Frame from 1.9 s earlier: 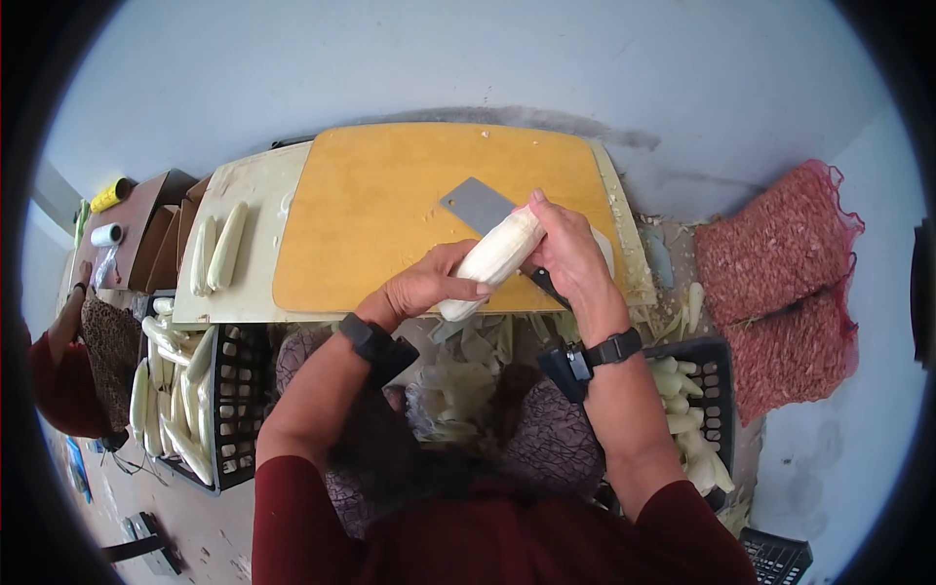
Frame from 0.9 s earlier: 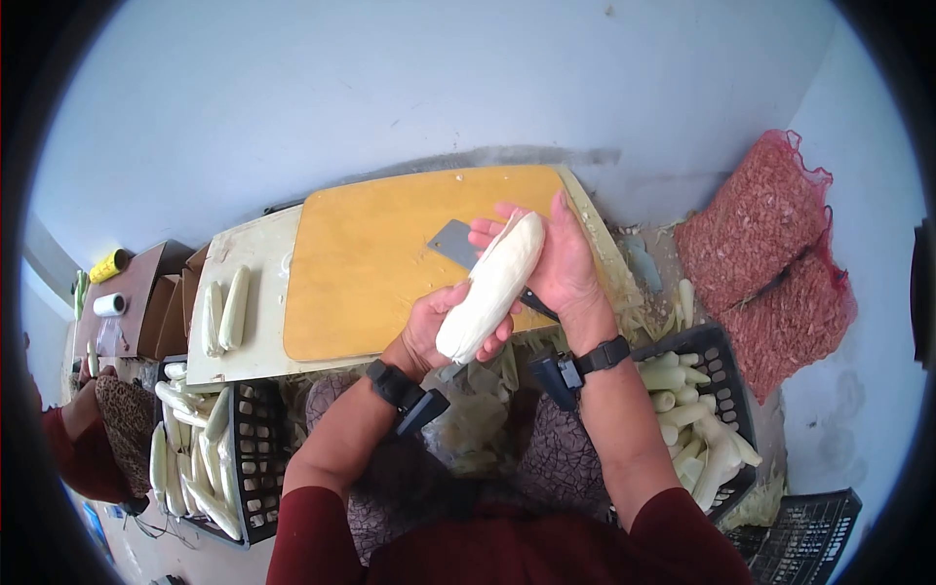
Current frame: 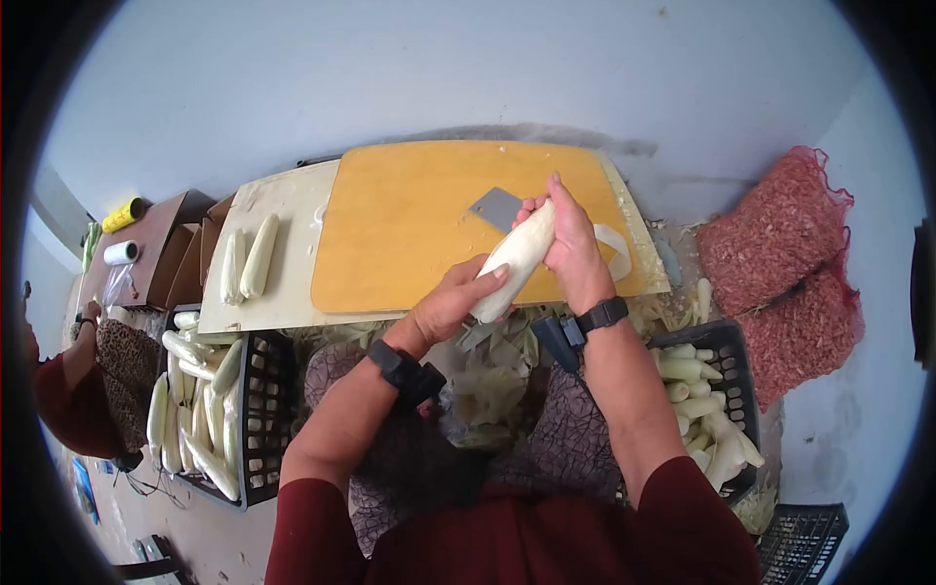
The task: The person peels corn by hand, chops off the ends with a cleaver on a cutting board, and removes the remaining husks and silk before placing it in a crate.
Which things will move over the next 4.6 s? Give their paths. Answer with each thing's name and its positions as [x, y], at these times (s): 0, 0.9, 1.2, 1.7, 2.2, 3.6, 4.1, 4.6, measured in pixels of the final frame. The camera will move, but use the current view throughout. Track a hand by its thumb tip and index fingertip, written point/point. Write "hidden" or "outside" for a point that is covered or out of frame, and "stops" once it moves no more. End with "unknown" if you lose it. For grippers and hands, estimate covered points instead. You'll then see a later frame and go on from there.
pale ear of corn: [515, 260] [521, 249] [527, 263] [544, 261] [505, 208] [233, 258] stops
left hand: [502, 264]/[516, 268] [503, 263]/[520, 265] [515, 268]/[530, 276] [547, 283]/[537, 268] [489, 248]/[482, 228] [237, 262]/[216, 259] [375, 215]/[367, 204] [524, 265]/[525, 266]
right hand: [555, 172]/[541, 198] [591, 209]/[542, 219] [572, 223]/[529, 222] [569, 204]/[553, 223] [612, 205]/[596, 216] [604, 217]/[591, 230] [726, 281]/[712, 292] [724, 424]/[727, 433]

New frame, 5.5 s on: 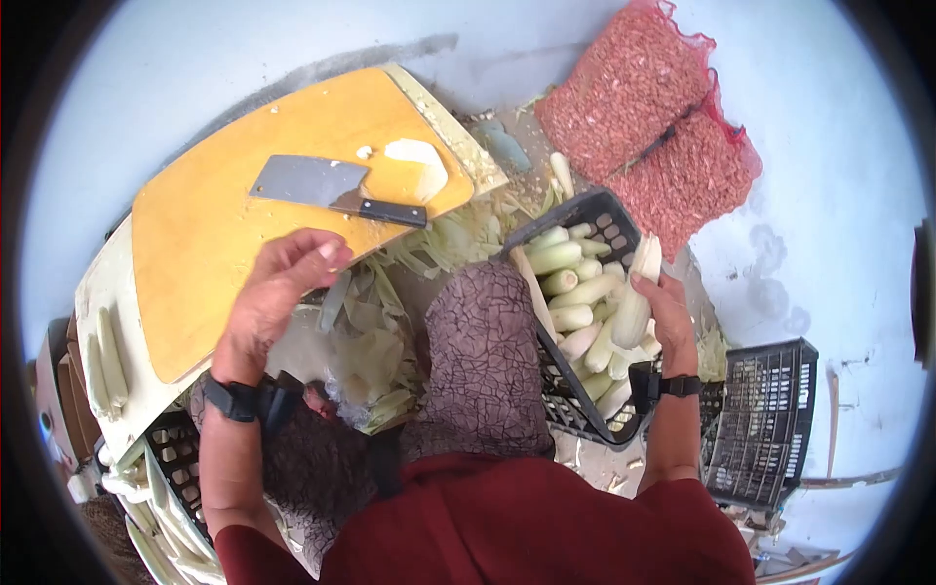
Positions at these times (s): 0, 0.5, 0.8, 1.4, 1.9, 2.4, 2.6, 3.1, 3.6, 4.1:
pale ear of corn: [636, 292] [344, 228] [296, 238] [315, 249] [316, 251] [326, 255] [324, 260] [276, 275] [291, 292] [280, 221]
left hand: [330, 245]/[341, 247] [328, 283]/[343, 241] [310, 284]/[310, 240] [326, 292]/[322, 252] [330, 301]/[312, 266] [328, 314]/[301, 272] [328, 317]/[308, 279] [261, 279]/[294, 284] [229, 259]/[293, 287] [248, 260]/[278, 277]
right hand: [634, 276]/[631, 272] [322, 216]/[338, 202] [308, 168]/[315, 183] [332, 185]/[334, 171] [329, 204]/[328, 182] [347, 197]/[346, 193] [350, 186]/[353, 188] [331, 210]/[319, 163] [324, 274]/[302, 243] [299, 266]/[318, 224]

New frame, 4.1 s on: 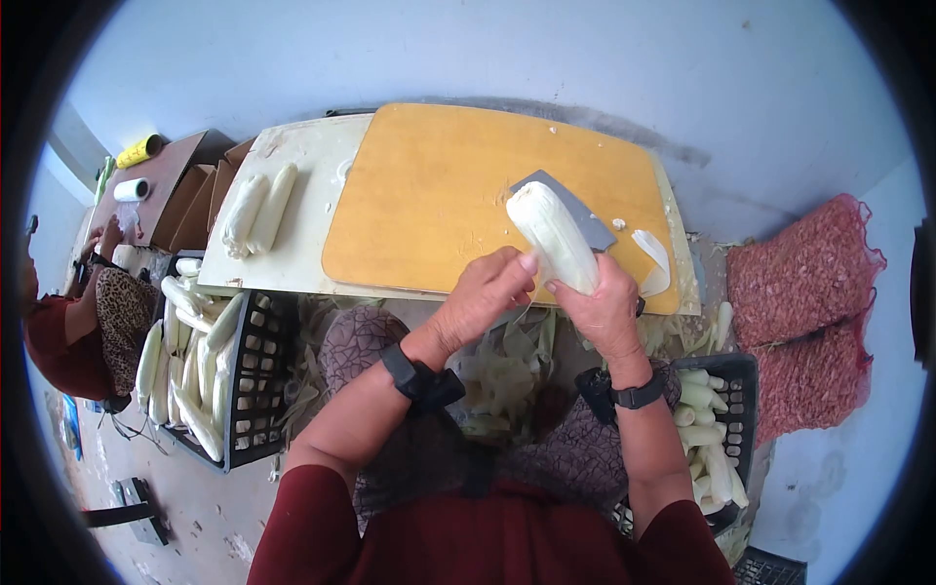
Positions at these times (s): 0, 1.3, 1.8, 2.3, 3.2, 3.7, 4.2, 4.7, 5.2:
pale ear of corn: [554, 240] [573, 241] [552, 254] [540, 278] [569, 249] [555, 247] [547, 248] [549, 253] [558, 251]
left hand: [530, 256]/[528, 281] [434, 204]/[450, 191] [533, 265]/[547, 212] [515, 236]/[527, 226] [463, 203]/[479, 224] [555, 286]/[536, 277] [536, 274]/[527, 279] [499, 237]/[498, 256] [493, 230]/[492, 189]
right hand: [549, 285]/[581, 264] [567, 271]/[561, 272] [549, 292]/[548, 293] [531, 308]/[533, 301] [570, 280]/[564, 283] [551, 284]/[556, 278] [546, 289]/[548, 281] [549, 290]/[552, 286] [562, 283]/[556, 287]

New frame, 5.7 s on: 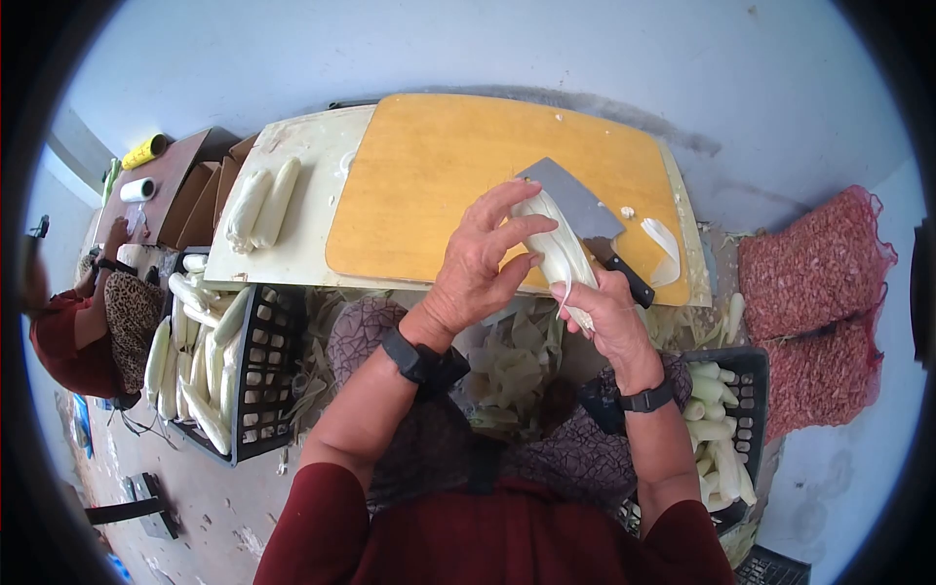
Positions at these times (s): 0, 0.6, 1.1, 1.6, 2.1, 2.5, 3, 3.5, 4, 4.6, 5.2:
pale ear of corn: [559, 252] [558, 268] [555, 278] [542, 268] [545, 252] [546, 255] [548, 262] [590, 234] [543, 251] [522, 256] [505, 254]
left hand: [530, 260]/[553, 229] [529, 267]/[541, 253] [531, 284]/[551, 275] [494, 210]/[496, 210] [481, 223]/[495, 198] [483, 229]/[490, 220] [481, 221]/[488, 225] [523, 268]/[521, 266] [541, 247]/[553, 226] [544, 260]/[536, 223] [531, 259]/[520, 218]
right hand: [557, 286]/[555, 288] [548, 293]/[548, 297] [545, 300]/[544, 300] [543, 301]/[545, 299] [549, 294]/[556, 286] [552, 299]/[567, 286] [561, 303]/[564, 298] [611, 260]/[582, 279] [549, 300]/[547, 290] [519, 315]/[529, 292] [611, 278]/[625, 265]

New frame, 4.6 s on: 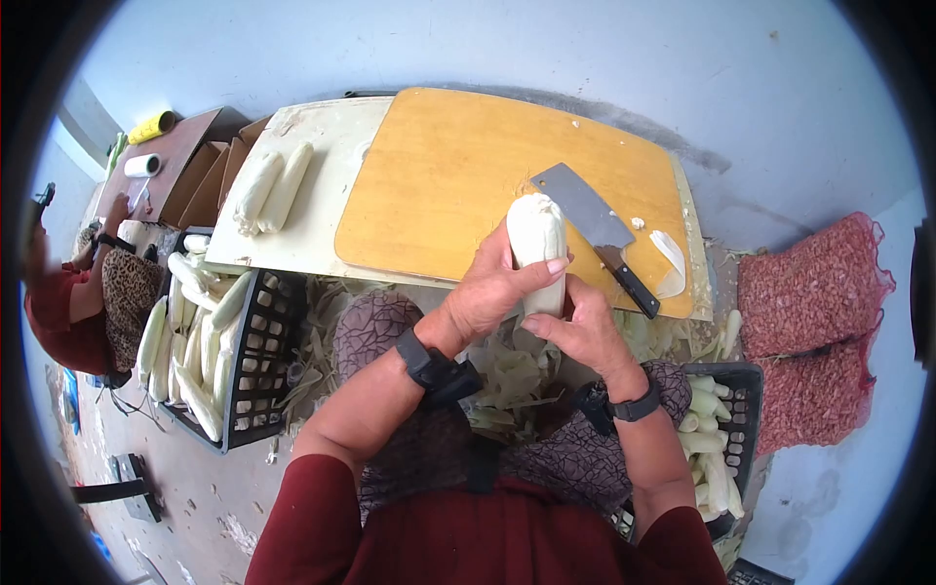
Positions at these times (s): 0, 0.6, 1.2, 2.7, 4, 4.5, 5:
pale ear of corn: [538, 259] [523, 256] [500, 254] [547, 249] [551, 260] [552, 271] [535, 250]
steel cleaver with black handle: [592, 221] [592, 216] [599, 191] [554, 340] [554, 364] [559, 378] [559, 337]
left hand: [563, 264]/[555, 228] [549, 263]/[540, 221] [506, 208]/[522, 211] [560, 268]/[544, 230] [571, 285]/[555, 246] [567, 293]/[555, 251] [553, 280]/[539, 240]
right hand: [531, 317]/[541, 295] [618, 286]/[633, 274] [626, 255]/[626, 270] [593, 321]/[608, 279] [576, 336]/[608, 287] [598, 317]/[611, 286] [605, 305]/[620, 273]

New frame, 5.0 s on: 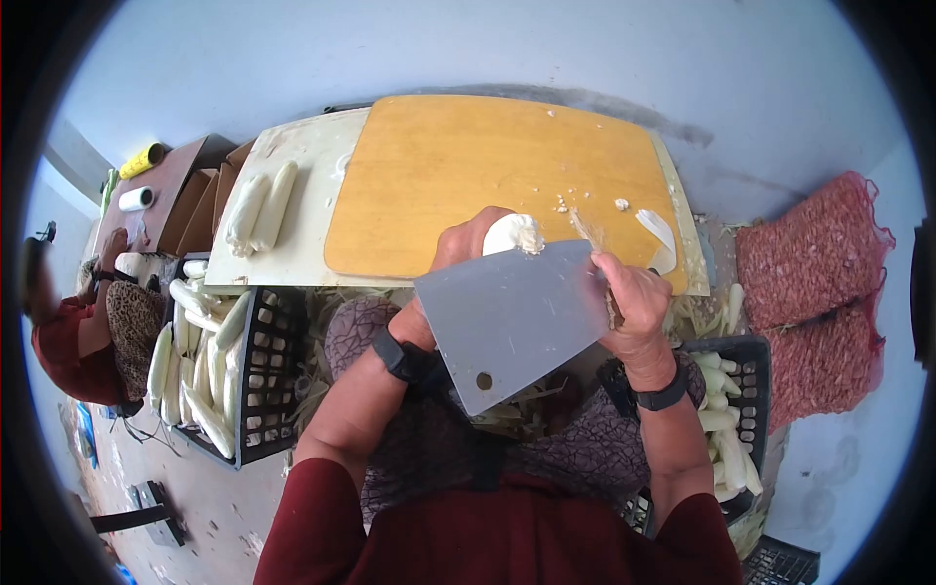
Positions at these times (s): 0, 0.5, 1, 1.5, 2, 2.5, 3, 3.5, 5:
pale ear of corn: [512, 240] [531, 259] [518, 233] [519, 231] [547, 269] [522, 250] [479, 253] [450, 238] [445, 239]
steel cleaver with black handle: [522, 319] [509, 357] [521, 309] [518, 299] [598, 208] [601, 190] [599, 201] [605, 193] [608, 211]
left hand: [533, 267]/[515, 229] [547, 284]/[531, 246] [528, 278]/[530, 239] [534, 275]/[530, 237] [561, 301]/[551, 252] [554, 288]/[534, 235] [508, 238]/[496, 209] [460, 202]/[460, 186] [428, 191]/[445, 183]
right hand: [590, 287]/[600, 253] [579, 307]/[591, 267] [575, 290]/[594, 250] [583, 292]/[594, 255] [600, 261]/[605, 248] [618, 242]/[638, 237] [609, 241]/[629, 231] [620, 226]/[616, 232] [617, 250]/[629, 242]

